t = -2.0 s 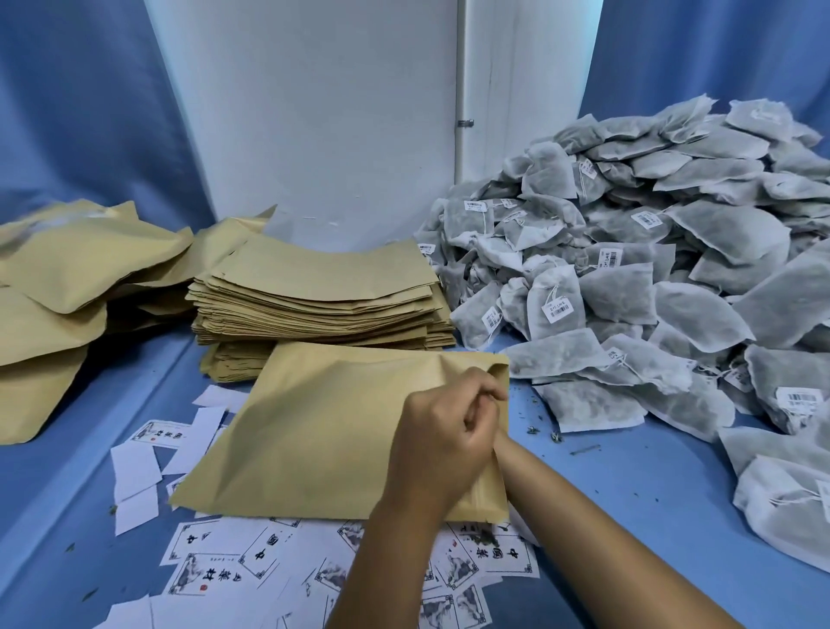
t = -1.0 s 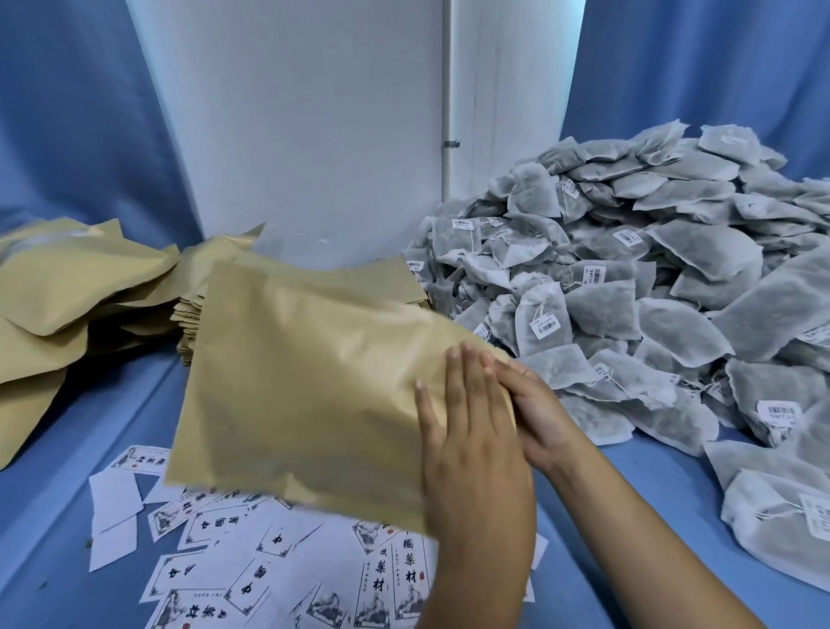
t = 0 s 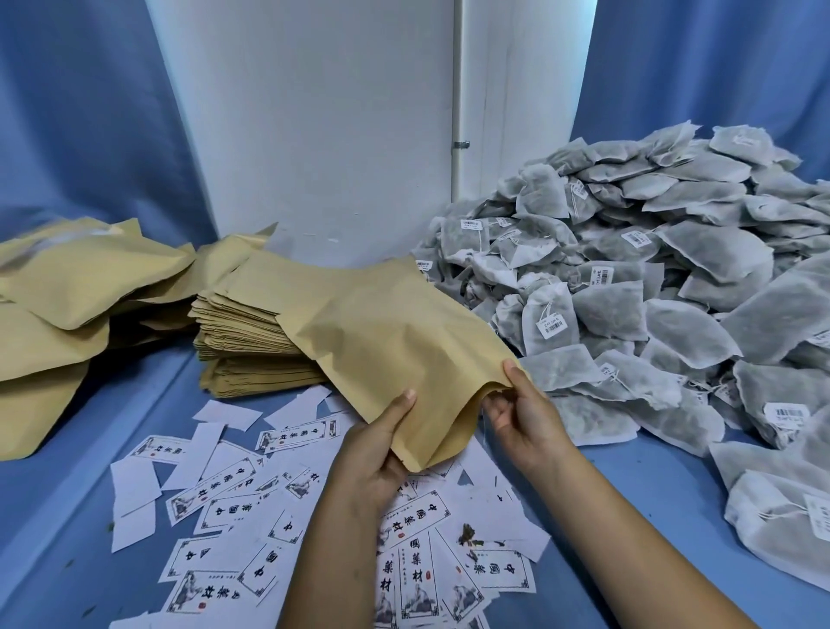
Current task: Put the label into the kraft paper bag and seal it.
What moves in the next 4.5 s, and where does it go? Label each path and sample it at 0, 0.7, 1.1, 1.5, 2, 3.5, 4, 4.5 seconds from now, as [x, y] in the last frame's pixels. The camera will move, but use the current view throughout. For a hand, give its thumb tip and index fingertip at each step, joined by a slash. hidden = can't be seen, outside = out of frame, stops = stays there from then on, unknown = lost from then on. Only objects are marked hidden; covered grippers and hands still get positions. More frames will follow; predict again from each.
filled kraft paper bag: [393, 357] [398, 360] [394, 357] [401, 346] [388, 342] [375, 318] [373, 318] [378, 331]
left hand: [421, 397]/[420, 402] [406, 410]/[402, 407] [401, 406]/[399, 405] [405, 403]/[403, 402] [398, 398]/[396, 397] [398, 391]/[401, 384] [399, 390]/[404, 386] [404, 395]/[407, 389]
right hand: [498, 365]/[493, 360] [512, 370]/[517, 370] [506, 373]/[508, 372] [509, 375]/[515, 373] [482, 384]/[482, 385] [433, 416]/[424, 416] [403, 450]/[396, 441] [424, 423]/[421, 421]

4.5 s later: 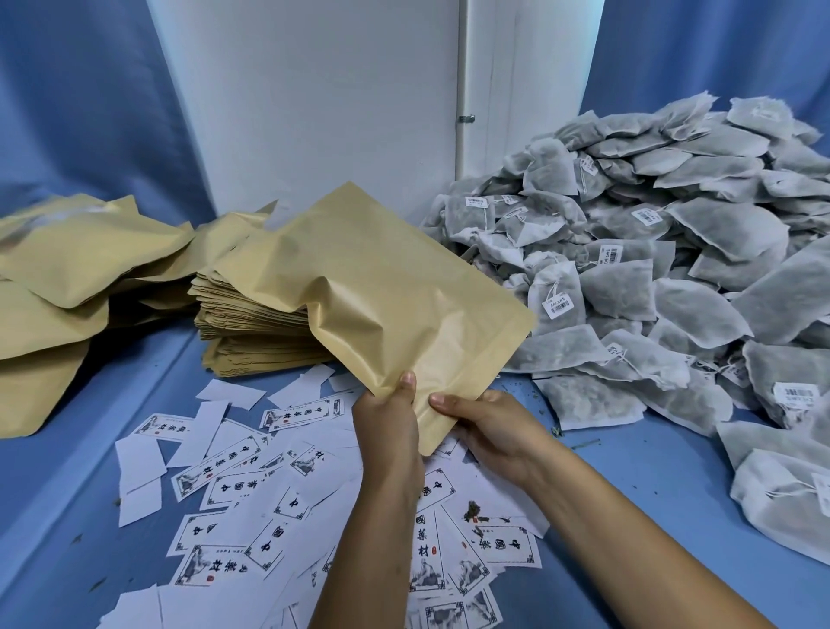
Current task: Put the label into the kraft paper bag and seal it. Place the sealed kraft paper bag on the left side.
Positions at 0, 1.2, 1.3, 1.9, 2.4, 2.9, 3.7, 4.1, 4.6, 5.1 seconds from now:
filled kraft paper bag: [383, 309] [413, 333] [413, 332] [401, 306] [211, 322] [97, 251] [92, 327] [88, 339] stops
kraft paper bag with clear window: [254, 256] [254, 256] [254, 256] [254, 256] [254, 256] [254, 256] [291, 266] [255, 261] [246, 232] [401, 398]
left hand: [408, 373]/[412, 368] [424, 384]/[417, 384] [426, 386]/[418, 386] [387, 355]/[383, 351] [118, 405]/[116, 401] outside [91, 396]/[69, 370] [141, 319]/[161, 337] [320, 272]/[321, 217] [535, 406]/[506, 407]
right hand: [429, 401]/[426, 399] [519, 343]/[522, 342] [524, 343]/[533, 347] [477, 337]/[477, 337] [203, 380]/[210, 362] [94, 314]/[109, 275] [258, 312]/[287, 294] [283, 314]/[264, 285] [333, 290]/[317, 269] [501, 405]/[507, 408]

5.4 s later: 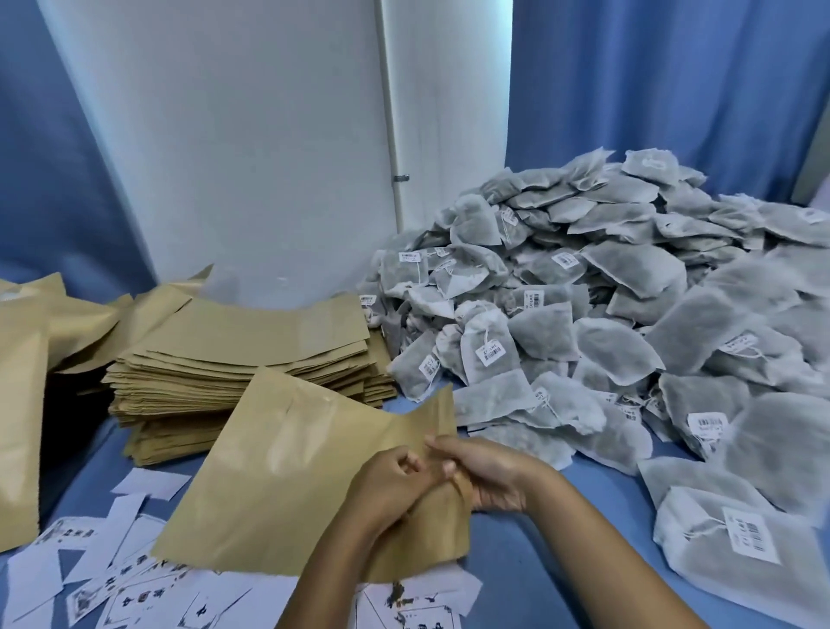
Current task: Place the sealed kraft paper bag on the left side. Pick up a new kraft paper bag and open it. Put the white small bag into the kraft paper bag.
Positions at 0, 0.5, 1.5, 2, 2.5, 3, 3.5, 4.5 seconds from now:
kraft paper bag with clear window: [318, 482] [298, 497] [301, 440] [299, 539] [248, 559] [247, 584] [248, 592] [251, 585]
bunch of small white sachets: [508, 415] [508, 415] [508, 415] [508, 415] [508, 415] [495, 407] [491, 386] [471, 394]
left hand: [460, 461]/[429, 477] [429, 433]/[416, 467] [473, 468]/[461, 502] [496, 478]/[489, 475] [440, 431]/[429, 456] [405, 421]/[389, 460] [393, 420]/[379, 468] [395, 426]/[388, 473]
right hand: [422, 447]/[411, 472] [427, 429]/[418, 461] unknown

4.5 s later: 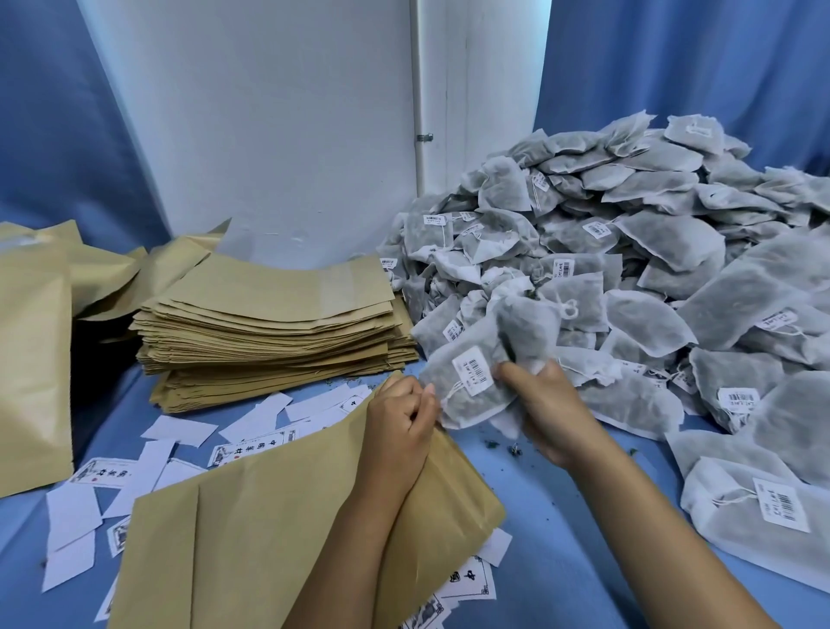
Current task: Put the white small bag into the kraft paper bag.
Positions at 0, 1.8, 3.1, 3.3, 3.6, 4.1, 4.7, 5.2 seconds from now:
small white sachet with tag: [587, 366] [587, 366] [472, 466] [460, 462] hidden hidden hidden hidden
small white sachet with tag: [638, 403] [638, 403] [638, 403] [638, 403] [638, 403] [638, 403] [486, 441] hidden
left hand: [428, 384]/[420, 429] [429, 364]/[428, 412] [441, 374]/[434, 424] [441, 373]/[433, 421] [423, 366]/[423, 416] [456, 374]/[446, 429] [435, 367]/[433, 414] [439, 365]/[435, 420]
right hand: [487, 378]/[474, 369] [441, 405]/[425, 403] [425, 426]/[415, 427] [439, 436]/[414, 414] [432, 414]/[419, 413] [507, 379]/[501, 397] [462, 411]/[451, 408] [418, 395]/[405, 419]

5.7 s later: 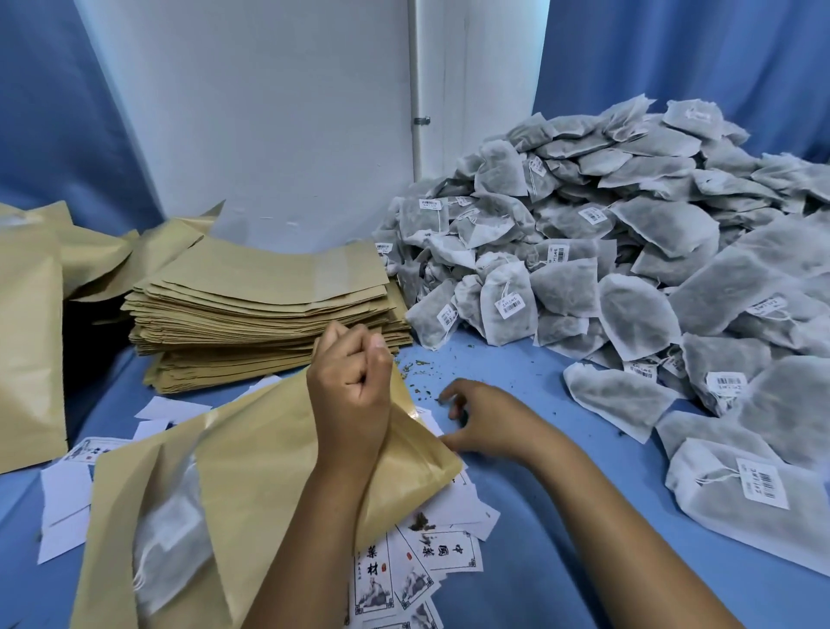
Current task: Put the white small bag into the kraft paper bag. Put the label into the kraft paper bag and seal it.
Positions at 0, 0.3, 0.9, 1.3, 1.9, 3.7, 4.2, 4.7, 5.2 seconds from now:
kraft paper bag with clear window: [259, 499] [257, 493] [258, 494] [257, 497] [259, 496] [280, 476] [288, 477] [436, 287] [418, 308]
white paper label: hidden hidden hidden [462, 471] [476, 394] hidden hidden hidden hidden
left hand: [370, 331]/[371, 384] [367, 331]/[369, 385] [374, 335]/[374, 386] [376, 337]/[371, 393] [378, 336]/[378, 387] [408, 338]/[407, 386] [450, 366]/[433, 412] [411, 342]/[354, 328] [403, 379]/[395, 373]
right hand: [439, 445]/[448, 417] [414, 439]/[415, 415] [449, 453]/[441, 455] [449, 448]/[444, 445] [463, 359]/[485, 385] [391, 455]/[384, 458] [424, 358]/[395, 384] [515, 320]/[498, 305] [493, 349]/[486, 357]

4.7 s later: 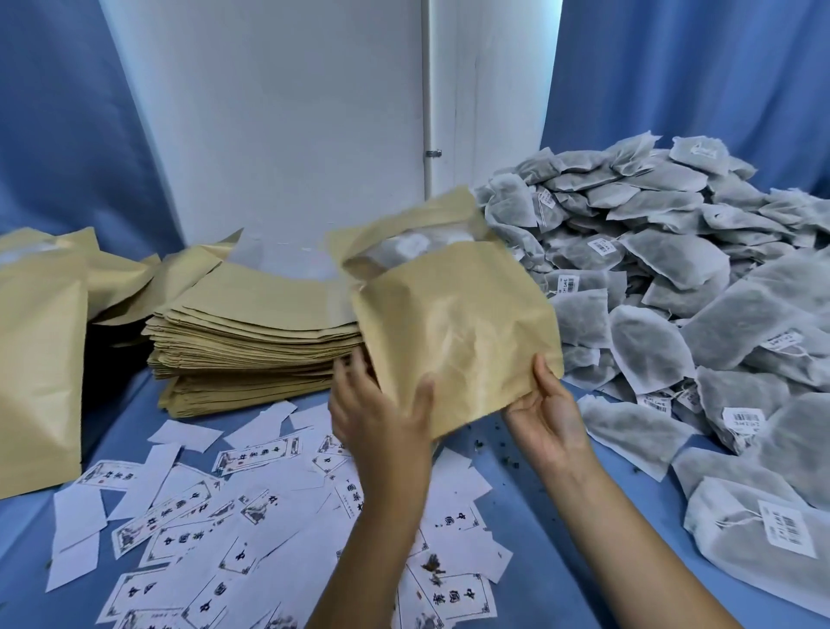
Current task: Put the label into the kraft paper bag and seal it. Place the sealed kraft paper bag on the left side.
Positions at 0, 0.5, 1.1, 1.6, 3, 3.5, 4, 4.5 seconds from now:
kraft paper bag with clear window: [447, 318] [429, 337] [435, 340] [439, 343] [457, 344] [464, 345] [446, 341] [270, 311]
left hand: [423, 372]/[367, 356] [414, 409]/[406, 402] [423, 418]/[414, 412] [433, 419]/[425, 413] [429, 412]/[433, 423] [435, 411]/[440, 420] [401, 414]/[406, 397] [190, 398]/[200, 368]
right hand: [526, 351]/[509, 335] [503, 379]/[497, 387] [487, 388]/[497, 395] [460, 401]/[467, 400] [481, 390]/[491, 386] [517, 375]/[530, 373] [540, 381]/[543, 392] [391, 354]/[373, 351]

